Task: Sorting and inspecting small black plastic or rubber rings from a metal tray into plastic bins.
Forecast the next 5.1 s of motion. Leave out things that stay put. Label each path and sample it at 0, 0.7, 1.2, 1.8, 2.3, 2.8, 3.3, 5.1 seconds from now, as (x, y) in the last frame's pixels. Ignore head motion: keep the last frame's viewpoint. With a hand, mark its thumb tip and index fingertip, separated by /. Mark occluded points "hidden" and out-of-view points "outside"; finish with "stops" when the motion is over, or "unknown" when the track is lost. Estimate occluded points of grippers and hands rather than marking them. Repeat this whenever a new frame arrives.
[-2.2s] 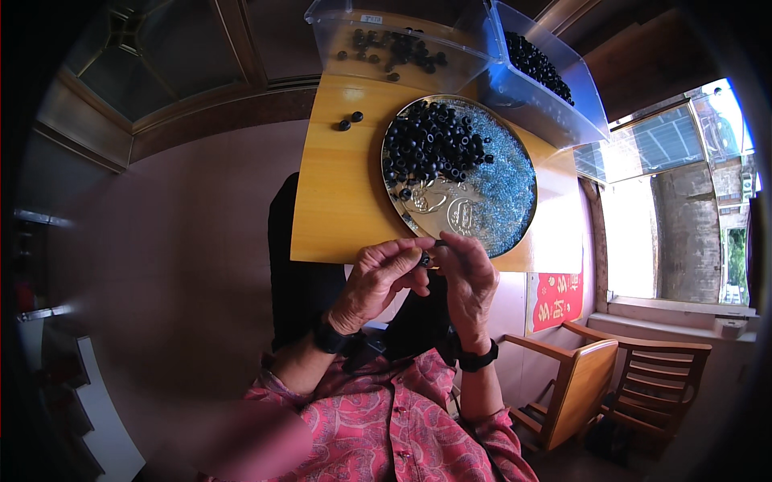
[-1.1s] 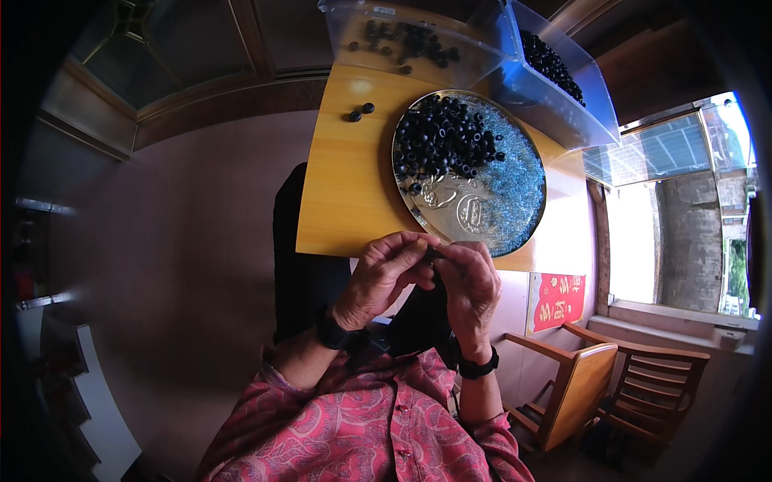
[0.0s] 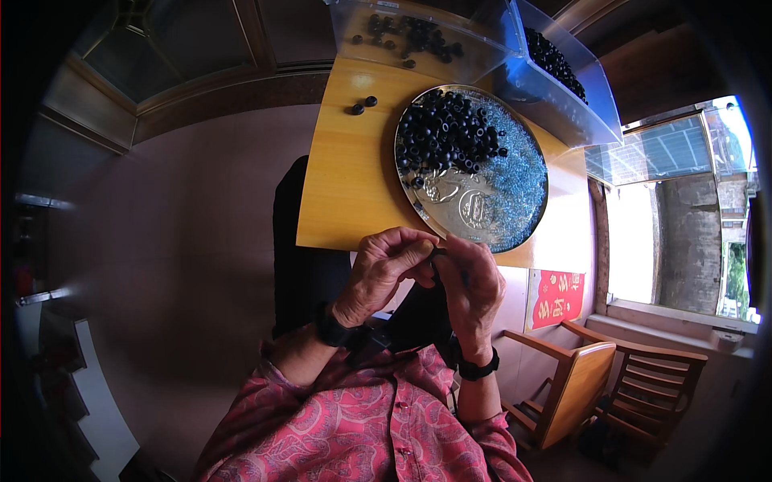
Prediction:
small black ring: (437, 252) (433, 252) (434, 250) (432, 253) (433, 259) hidden hidden (431, 271)
left hand: (424, 243)/(435, 241) (421, 236)/(435, 236) (420, 236)/(433, 236) (418, 245)/(432, 239) (422, 251)/(433, 249) (431, 260)/(434, 264) (433, 267)/(433, 267) (422, 264)/(424, 257)
right hand: (441, 260)/(447, 245) (441, 262)/(449, 249) (437, 260)/(447, 248) (441, 263)/(450, 253) (440, 267)/(448, 258) (438, 277)/(442, 267) (433, 279)/(439, 271) (423, 285)/(445, 263)

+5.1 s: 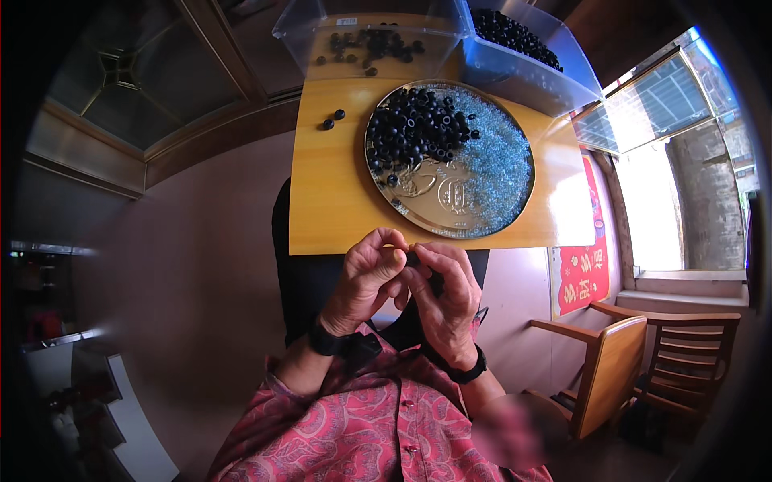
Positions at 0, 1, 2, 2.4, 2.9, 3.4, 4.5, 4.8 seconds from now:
left hand: (399, 252)/(403, 246) (406, 262)/(402, 260) (404, 258)/(424, 249) (398, 257)/(417, 251) (404, 259)/(421, 254) (386, 243)/(407, 234) (391, 249)/(395, 249) (396, 247)/(398, 250)
right hand: (408, 274)/(424, 248) (413, 276)/(424, 254) (407, 278)/(420, 258) (410, 275)/(434, 243) (383, 267)/(409, 233) (407, 276)/(430, 235) (401, 271)/(414, 248) (405, 270)/(417, 251)

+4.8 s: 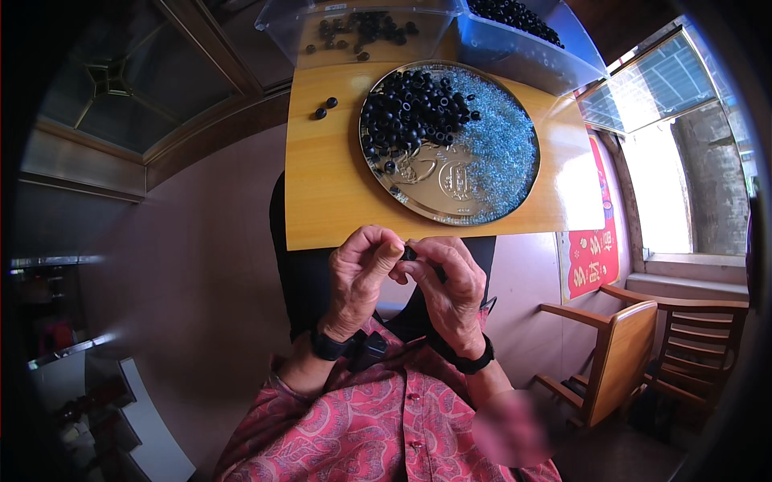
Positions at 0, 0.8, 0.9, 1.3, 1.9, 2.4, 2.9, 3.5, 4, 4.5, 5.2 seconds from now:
small black ring: (408, 253) (433, 259) (438, 264) (452, 282) (419, 288) (412, 273) (390, 274) (370, 283) hidden hidden (426, 262)
left hand: (395, 242)/(397, 245) (423, 252)/(420, 252) (427, 260)/(423, 259) (442, 278)/(435, 277) (406, 269)/(420, 266) (396, 265)/(413, 260) (372, 265)/(390, 260) (362, 267)/(377, 261) (386, 271)/(400, 263) (391, 271)/(406, 266) (420, 274)/(423, 248)
right hand: (405, 265)/(417, 245) (429, 273)/(444, 251) (431, 278)/(446, 257) (443, 295)/(455, 274) (424, 315)/(430, 297) unknown

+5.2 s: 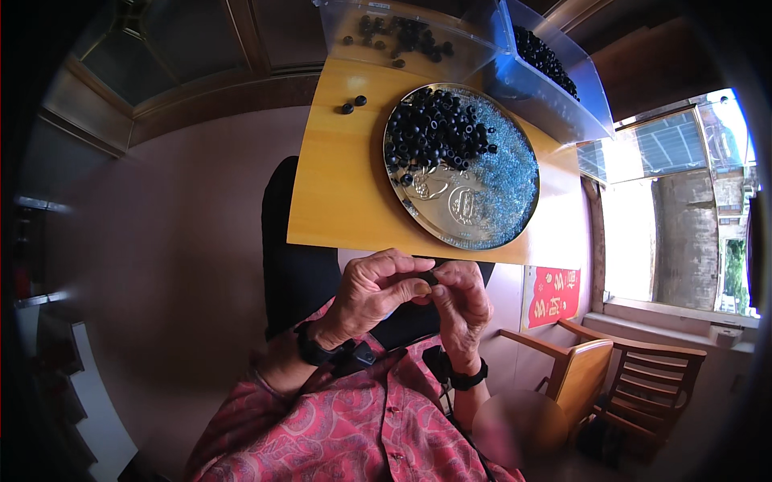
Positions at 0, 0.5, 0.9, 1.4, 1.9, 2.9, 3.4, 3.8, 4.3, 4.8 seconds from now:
small black ring: (429, 278) (425, 279) (427, 281) (426, 284) (430, 280) (417, 273) (409, 269) (407, 271) stops
left hand: (425, 290)/(430, 265) (425, 291)/(423, 269) (422, 288)/(424, 267) (416, 284)/(425, 273) (422, 283)/(430, 268) (414, 274)/(423, 271) (392, 262)/(417, 259) (392, 271)/(412, 263) (391, 261)/(411, 258) (394, 258)/(393, 261)
right hand: (430, 288)/(439, 278) (429, 291)/(435, 281) (426, 293)/(434, 284) (421, 295)/(434, 266) (431, 293)/(437, 264) (416, 287)/(421, 274) (402, 289)/(409, 248) (363, 296)/(395, 246) (376, 288)/(406, 240) (395, 288)/(409, 257)

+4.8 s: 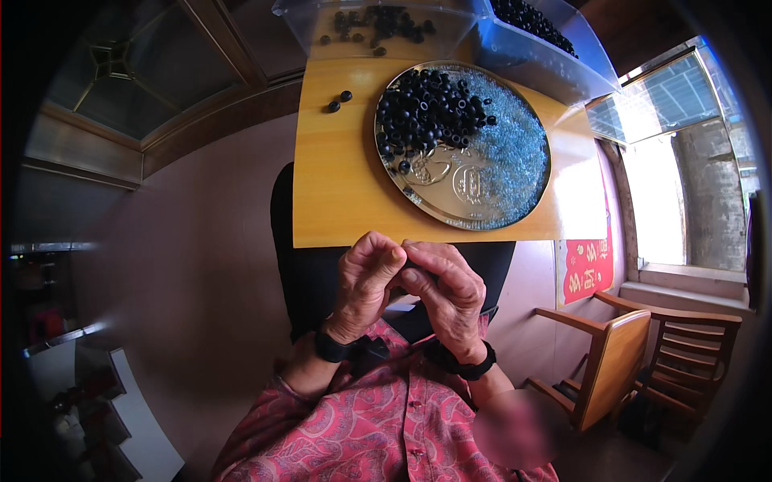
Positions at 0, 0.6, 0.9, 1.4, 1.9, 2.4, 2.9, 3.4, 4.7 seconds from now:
small black ring: (408, 261) (409, 257) (415, 256) (425, 256) (436, 255) (430, 255) (432, 259) stops
left hand: (399, 249)/(399, 251) (397, 244)/(401, 249) (410, 251)/(409, 251) (413, 250)/(420, 249) (427, 265)/(434, 245) (426, 265)/(429, 243) (428, 269)/(432, 249) stops
right hand: (404, 279)/(414, 246) (403, 271)/(418, 248) (415, 267)/(422, 249) (426, 264)/(430, 248) (442, 266)/(445, 251) (442, 262)/(443, 252) (442, 266)/(446, 256) (443, 269)/(446, 260) (443, 271)/(450, 261)

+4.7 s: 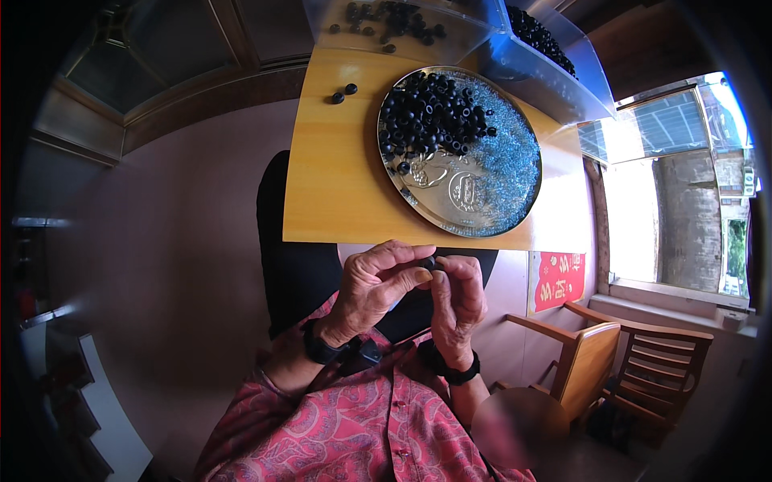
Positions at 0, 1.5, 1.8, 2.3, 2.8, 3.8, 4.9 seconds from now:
small black ring: (428, 263) (407, 259) (402, 264) (408, 261) (418, 259) (433, 269) hidden
left hand: (423, 275)/(431, 251) (397, 259)/(415, 251) (389, 259)/(409, 251) (386, 251)/(418, 245) (407, 256)/(423, 247) (433, 281)/(443, 258) (402, 180)/(406, 165)
right hand: (434, 275)/(442, 265) (422, 277)/(440, 257) (364, 285)/(398, 232) (389, 296)/(415, 239) (429, 279)/(438, 241) (448, 270)/(445, 270) (426, 267)/(426, 268)

